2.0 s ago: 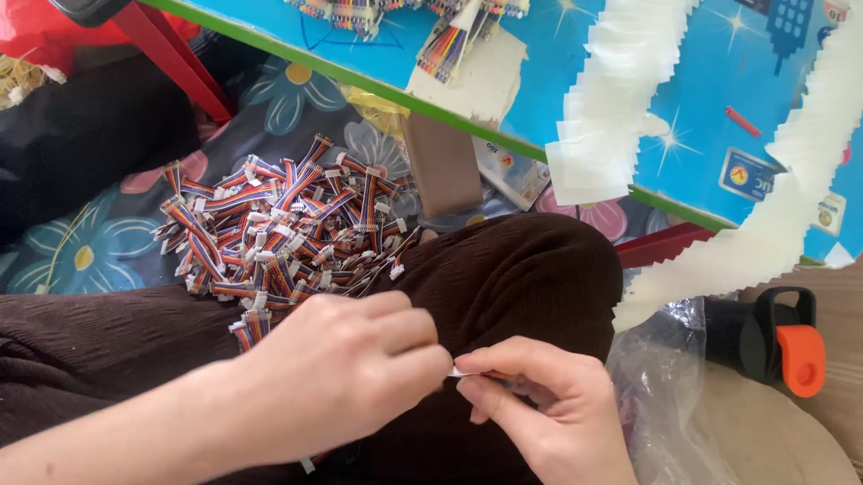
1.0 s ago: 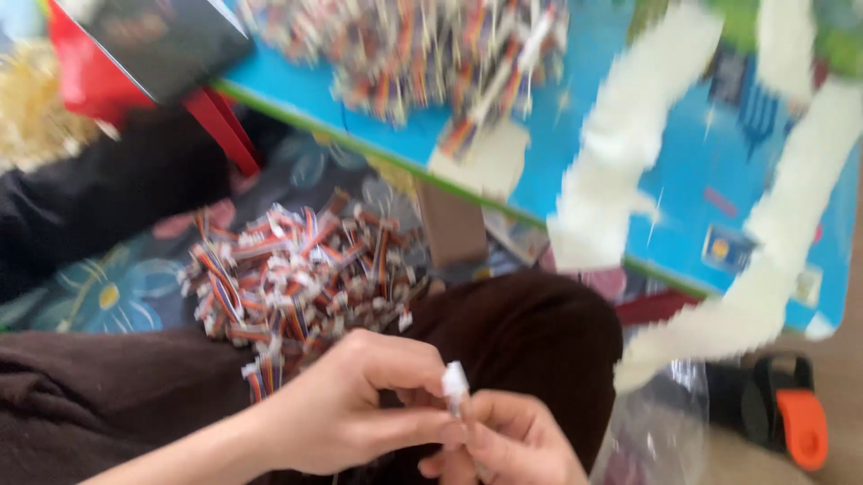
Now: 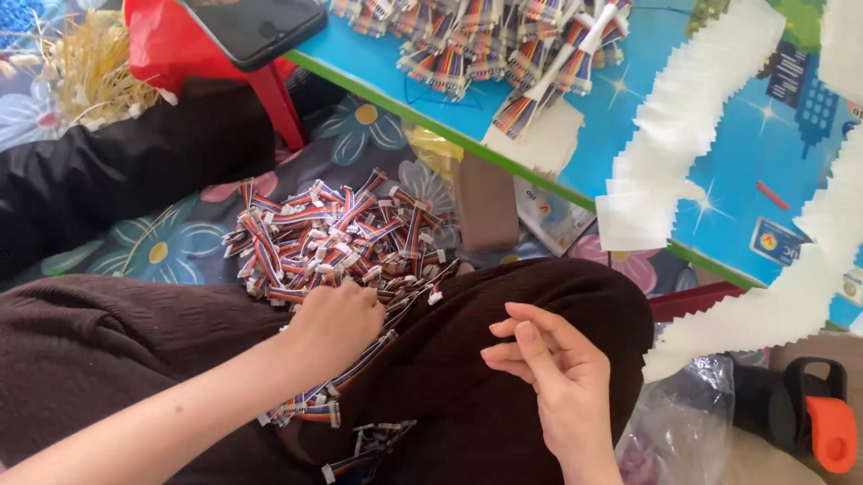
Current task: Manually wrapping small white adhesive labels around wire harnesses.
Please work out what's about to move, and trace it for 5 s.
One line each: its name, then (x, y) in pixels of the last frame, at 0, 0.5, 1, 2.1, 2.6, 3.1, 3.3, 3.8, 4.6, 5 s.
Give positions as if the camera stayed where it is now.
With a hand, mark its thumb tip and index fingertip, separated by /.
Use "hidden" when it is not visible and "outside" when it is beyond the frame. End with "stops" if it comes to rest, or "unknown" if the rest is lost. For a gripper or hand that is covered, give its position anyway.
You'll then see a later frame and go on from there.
multicolored wire harness: hidden (465, 364) (487, 371) (551, 332) (536, 330) (555, 337) (554, 348) (573, 370) (566, 343) (567, 341)
small white adhesive label: hidden hidden hidden hidden hidden hidden hidden hidden (638, 221) (658, 266)
left hand: (361, 319)/(359, 315) (457, 396)/(469, 401) (487, 355)/(478, 364) (674, 183)/(676, 172) (575, 296)/(591, 276) (555, 319)/(592, 262) (557, 353)/(560, 348) (584, 381)/(574, 365) (653, 181)/(644, 168) (589, 292)/(600, 283)
right hand: (526, 332)/(511, 311) (479, 380)/(454, 373) (491, 392)/(457, 401) (555, 345)/(531, 333) (523, 359)/(501, 345) (557, 358)/(531, 353) (556, 370)/(528, 370) (558, 388)/(531, 401) (569, 358)/(547, 354) (571, 358)/(556, 353)

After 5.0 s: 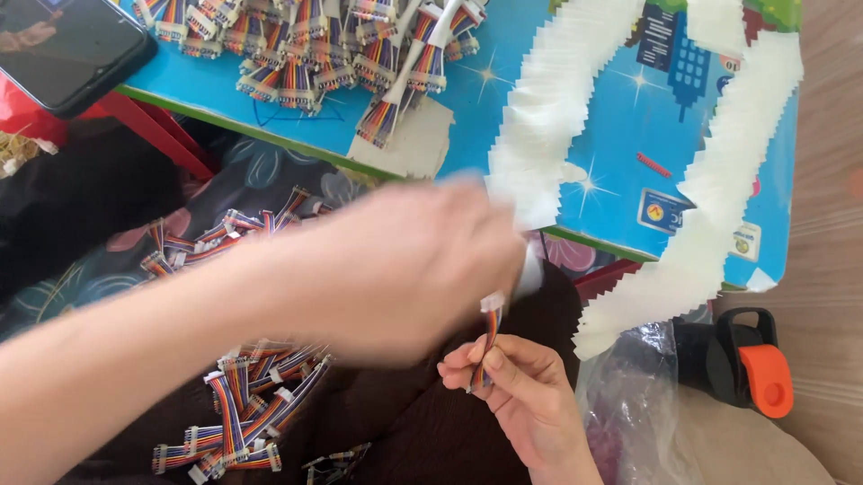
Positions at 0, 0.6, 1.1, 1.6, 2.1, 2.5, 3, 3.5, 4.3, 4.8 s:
multicolored wire harness: (488, 345) (471, 348) (425, 357) (416, 366) (404, 403) (403, 416) (393, 404) (388, 410) outside hidden
small white adhesive label: (527, 269) (403, 371) (407, 371) (411, 364) (399, 402) (407, 417) (393, 404) (388, 410) hidden hidden
long strip of overlapping white labels: (715, 209) (715, 209) (715, 209) (715, 209) (715, 209) (715, 209) (715, 209) (715, 209) (715, 209) (745, 212)
left hand: (464, 306)/(471, 297) (372, 381)/(380, 389) (405, 373)/(385, 388) (397, 332)/(381, 378) (378, 415)/(377, 419) (374, 413)/(370, 411) (373, 409)/(363, 405) (369, 418)/(359, 410) outside (402, 77)/(381, 93)
right hand: (493, 362)/(478, 359) (483, 364)/(456, 353) (441, 392)/(414, 359) (433, 399)/(439, 388) (411, 427)/(423, 426) (437, 416)/(444, 412) (413, 412)/(409, 400) (411, 422)/(400, 409) (733, 366)/(743, 338) (626, 352)/(609, 334)

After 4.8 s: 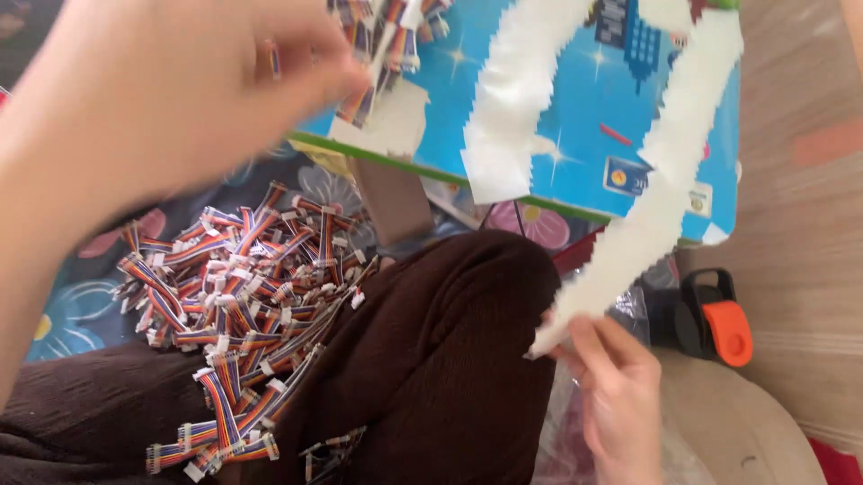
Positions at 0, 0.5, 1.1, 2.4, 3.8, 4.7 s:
multicolored wire harness: hidden hidden (347, 395) (522, 358) (613, 390) (544, 421)
small white adhesive label: hidden hidden hidden hidden (584, 373) (476, 420)
long strip of overlapping white labels: (667, 189) (644, 205) (644, 205) (644, 205) (642, 213) (637, 206)
left hand: (344, 76)/(325, 93) (222, 428)/(197, 426) (312, 469)/(322, 452) (503, 402)/(510, 368) (563, 365)/(571, 355) (486, 430)/(509, 329)
right hand: (581, 328)/(566, 313) (619, 346)/(615, 323) (367, 393)/(332, 393) (546, 395)/(532, 399) (621, 405)/(606, 403) (553, 435)/(536, 451)

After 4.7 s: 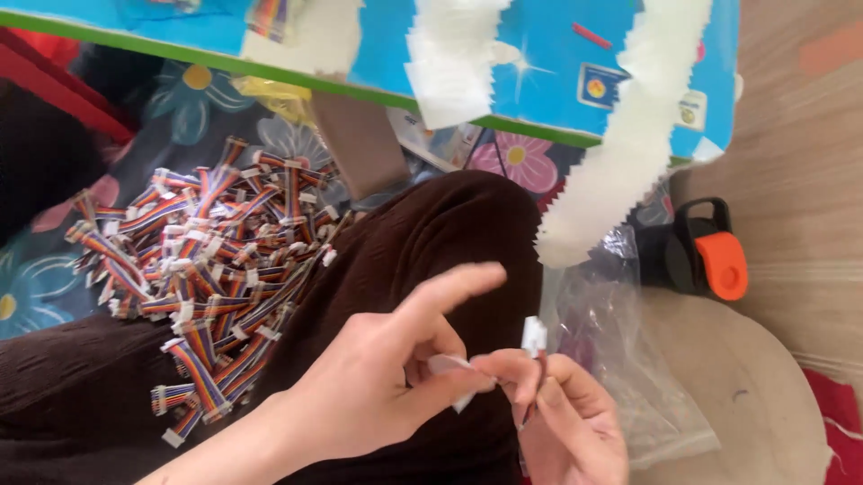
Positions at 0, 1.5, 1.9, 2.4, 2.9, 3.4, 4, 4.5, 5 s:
multicolored wire harness: (537, 373) (398, 364) (375, 375) (368, 378) (375, 372) (385, 368) (356, 387) (392, 319) hidden
small white adhesive label: (456, 377) (404, 343) (384, 361) (379, 376) (372, 373) (380, 369) (356, 387) hidden hidden
left hand: (469, 387)/(488, 274) (363, 351)/(396, 409) (352, 392)/(353, 399) (335, 432)/(334, 395) (342, 383)/(335, 375) (336, 384)/(334, 368) (343, 387)/(311, 393) (315, 376)/(310, 366) unknown
right hand: (547, 388)/(528, 406) (418, 391)/(428, 375) (401, 400)/(417, 398) (409, 392)/(402, 376) (396, 390)/(387, 381) (401, 395)/(388, 370) (365, 394)/(363, 374) (423, 360)/(407, 344) (400, 318)/(375, 298)

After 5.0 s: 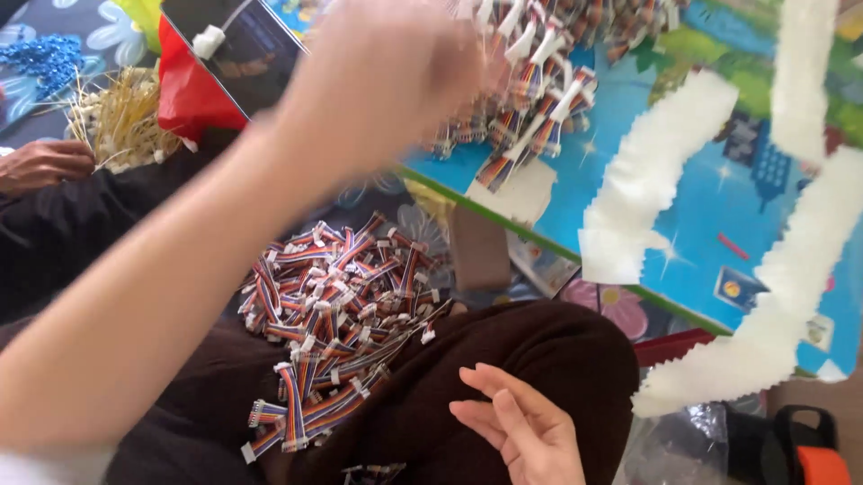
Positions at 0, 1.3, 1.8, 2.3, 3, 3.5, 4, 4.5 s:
multicolored wire harness: hidden (456, 432) (717, 410) (727, 466) (726, 480) outside outside (574, 437)
small white adhesive label: hidden hidden hidden (710, 441) (714, 439) (650, 446) (589, 452) (560, 450)
right hand: (506, 399)/(483, 372) (466, 442)/(439, 446) (668, 443)/(650, 437) (721, 483)/(701, 471) outside/(710, 482) outside outside (562, 463)/(552, 438)

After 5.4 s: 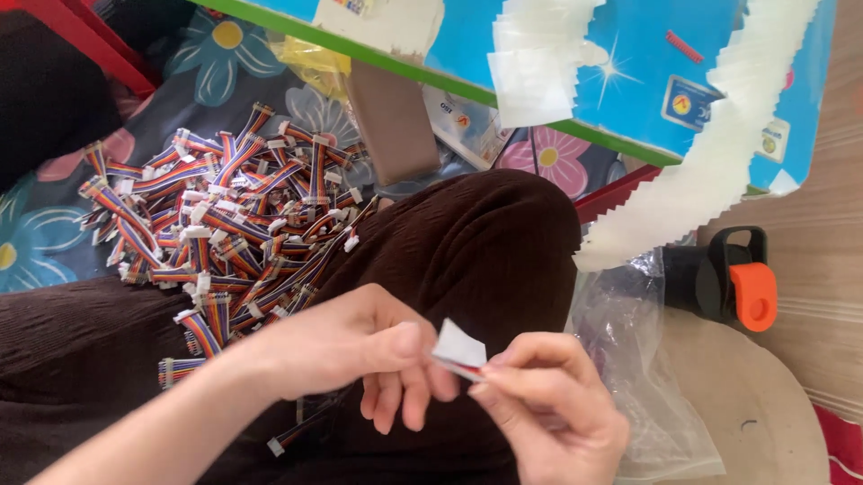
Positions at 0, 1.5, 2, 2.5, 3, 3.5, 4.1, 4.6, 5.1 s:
multicolored wire harness: (467, 369) (444, 382) (444, 398) hidden hidden hidden hidden hidden hidden
small white adhesive label: (460, 348) (444, 382) (444, 398) hidden hidden hidden hidden hidden hidden
multicolored wire harness: hidden hidden hidden hidden hidden (351, 330) (412, 399) (659, 287) (692, 328)
long strip of overlapping white labels: (731, 124) (731, 124) (731, 124) (731, 124) (731, 124) (731, 124) (731, 124) (731, 124) (756, 117)
left hand: (431, 344)/(433, 397) (422, 380)/(428, 370) (421, 407)/(418, 394) outside (271, 307)/(246, 283) (315, 440)/(317, 423) (402, 409)/(411, 406) (581, 329)/(600, 311) (673, 294)/(682, 284)
right hand: (473, 396)/(483, 385) (458, 394)/(457, 380) (455, 413)/(447, 397) (458, 325)/(455, 297) (460, 310)/(449, 294) (355, 345)/(326, 346) (421, 412)/(402, 434) (665, 301)/(649, 304) (684, 361)/(671, 341)

